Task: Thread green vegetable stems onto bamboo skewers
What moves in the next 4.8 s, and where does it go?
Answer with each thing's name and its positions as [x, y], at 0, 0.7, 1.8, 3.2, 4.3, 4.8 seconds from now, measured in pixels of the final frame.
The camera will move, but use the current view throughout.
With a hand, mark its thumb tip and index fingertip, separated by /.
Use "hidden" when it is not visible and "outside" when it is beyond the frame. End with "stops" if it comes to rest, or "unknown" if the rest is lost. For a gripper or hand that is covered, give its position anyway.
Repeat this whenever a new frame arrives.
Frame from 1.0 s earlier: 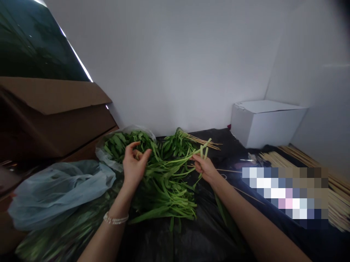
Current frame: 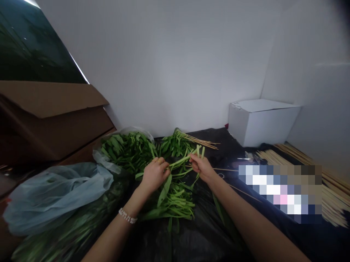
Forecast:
bunch of green stem pieces: [200, 154] [196, 155] [192, 156] [204, 153] [199, 153] [212, 152]
left hand: [167, 167]/[168, 168] [151, 152]/[153, 150] [172, 163]/[172, 167] [179, 160]/[180, 159] [173, 160]/[175, 159] [159, 146]/[162, 148]
right hand: [190, 154]/[193, 158] [186, 158]/[184, 157] [182, 159]/[181, 159] [195, 155]/[194, 154] [189, 155]/[191, 158] [205, 145]/[205, 152]

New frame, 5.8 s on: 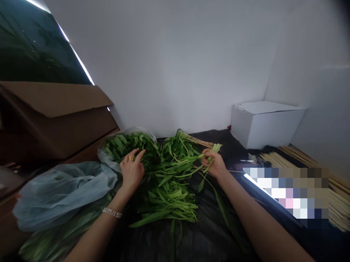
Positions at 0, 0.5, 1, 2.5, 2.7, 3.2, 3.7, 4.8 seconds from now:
bunch of green stem pieces: [214, 151] [213, 151] [211, 152] [209, 153] [209, 153] [206, 154] [208, 153] [209, 154]
left hand: [140, 161]/[146, 151] [173, 167]/[178, 166] [176, 166]/[177, 166] [172, 166]/[175, 168] [171, 168]/[174, 169] [165, 162]/[167, 164] [165, 152]/[165, 150] [144, 149]/[147, 152]
right hand: [206, 155]/[207, 153] [205, 157]/[204, 155] [204, 157]/[203, 156] [199, 151]/[197, 154] [199, 152]/[197, 155] [197, 155]/[194, 156] [198, 158]/[196, 158] [198, 151]/[199, 155]

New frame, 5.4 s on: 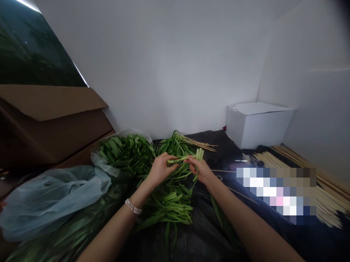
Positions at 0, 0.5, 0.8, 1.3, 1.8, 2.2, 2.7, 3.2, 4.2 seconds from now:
bunch of green stem pieces: [199, 156] [196, 157] [194, 159] [207, 157] [212, 153] [210, 153] [202, 154] stops
left hand: [178, 164]/[178, 160] [176, 164]/[177, 165] [172, 159]/[173, 163] [140, 149]/[145, 149] [170, 171]/[176, 172] [172, 175]/[173, 175] [175, 167]/[176, 165] [160, 162]/[162, 160] [168, 166]/[171, 161]
right hand: [188, 157]/[187, 157] [185, 159]/[183, 160] [185, 158]/[184, 160] [201, 150]/[202, 155] [202, 150]/[205, 152] [200, 151]/[202, 153] [194, 154]/[193, 156] stops

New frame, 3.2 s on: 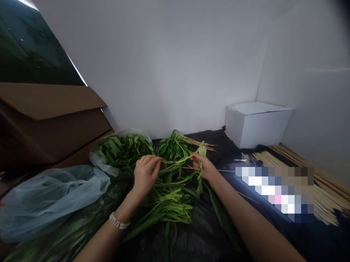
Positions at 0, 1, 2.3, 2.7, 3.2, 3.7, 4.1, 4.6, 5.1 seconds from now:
bunch of green stem pieces: [201, 154] [203, 152] [209, 150] [204, 151] [200, 153] [198, 155] [200, 155] [198, 155] [201, 153]
leafy green stalk: [178, 162] [181, 159] [181, 151] [178, 156] [180, 160] [178, 162] [174, 158] [182, 159] [184, 158]
left hand: [160, 161]/[162, 159] [168, 165]/[171, 160] [144, 165]/[144, 158] [151, 161]/[151, 165] [169, 165]/[172, 163] [165, 165]/[168, 167] [149, 149]/[152, 148] [178, 163]/[178, 157] [176, 163]/[175, 164]
right hand: [193, 154]/[192, 155] [194, 153]/[191, 153] [200, 149]/[199, 148] [194, 152]/[191, 151] [190, 156]/[187, 155] [189, 157]/[188, 159] [192, 155]/[190, 154] [189, 156]/[186, 156] [193, 152]/[194, 156]

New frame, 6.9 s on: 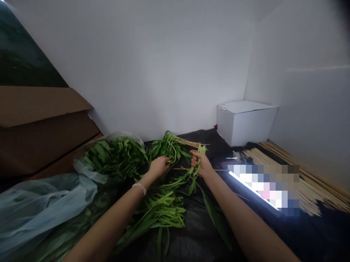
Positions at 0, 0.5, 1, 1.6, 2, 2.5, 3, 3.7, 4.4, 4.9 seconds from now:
bunch of green stem pieces: [201, 153] [190, 159] [192, 157] [196, 154] [192, 156] [194, 155] [192, 155] [199, 153] [200, 153] [192, 156]
leafy green stalk: hidden hidden hidden hidden hidden hidden hidden hidden [170, 182] [164, 151]
left hand: [169, 164]/[169, 164] [162, 169]/[164, 169] [157, 165]/[157, 166] [159, 161]/[159, 163] [153, 167]/[155, 167] [131, 150]/[135, 152] [168, 163]/[168, 165] [142, 150]/[144, 154] [168, 185]/[168, 186] [156, 159]/[157, 156]
right hand: [192, 152]/[192, 151] [181, 158]/[179, 159] [182, 157]/[183, 156] [186, 155]/[187, 153] [182, 158]/[183, 156] [183, 157]/[184, 156] [180, 158]/[181, 154] [189, 149]/[190, 152] [190, 148]/[190, 151] [182, 157]/[181, 156]

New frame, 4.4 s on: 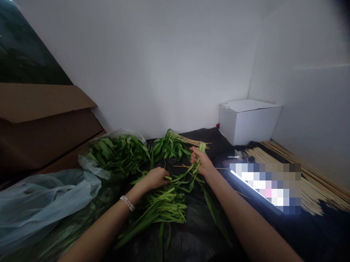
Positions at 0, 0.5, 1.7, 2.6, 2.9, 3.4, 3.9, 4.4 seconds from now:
bunch of green stem pieces: [201, 151] [193, 154] [194, 153] [192, 155] [191, 156] stops
leafy green stalk: [171, 179] [166, 149] [170, 167] [173, 163] [169, 160] [168, 163] [178, 158] [178, 158]
left hand: [169, 182]/[170, 183] [157, 157]/[159, 154] [154, 160]/[155, 161] [162, 171]/[167, 167] [159, 165]/[161, 164] [140, 149]/[141, 152] [170, 166]/[170, 168] [164, 169]/[167, 169]
right hand: [192, 146]/[192, 149] [183, 155]/[182, 154] [186, 155]/[185, 154] [182, 154]/[183, 156] [180, 157]/[180, 157] [181, 159]/[180, 155] [176, 162]/[175, 159] [179, 158]/[178, 155]

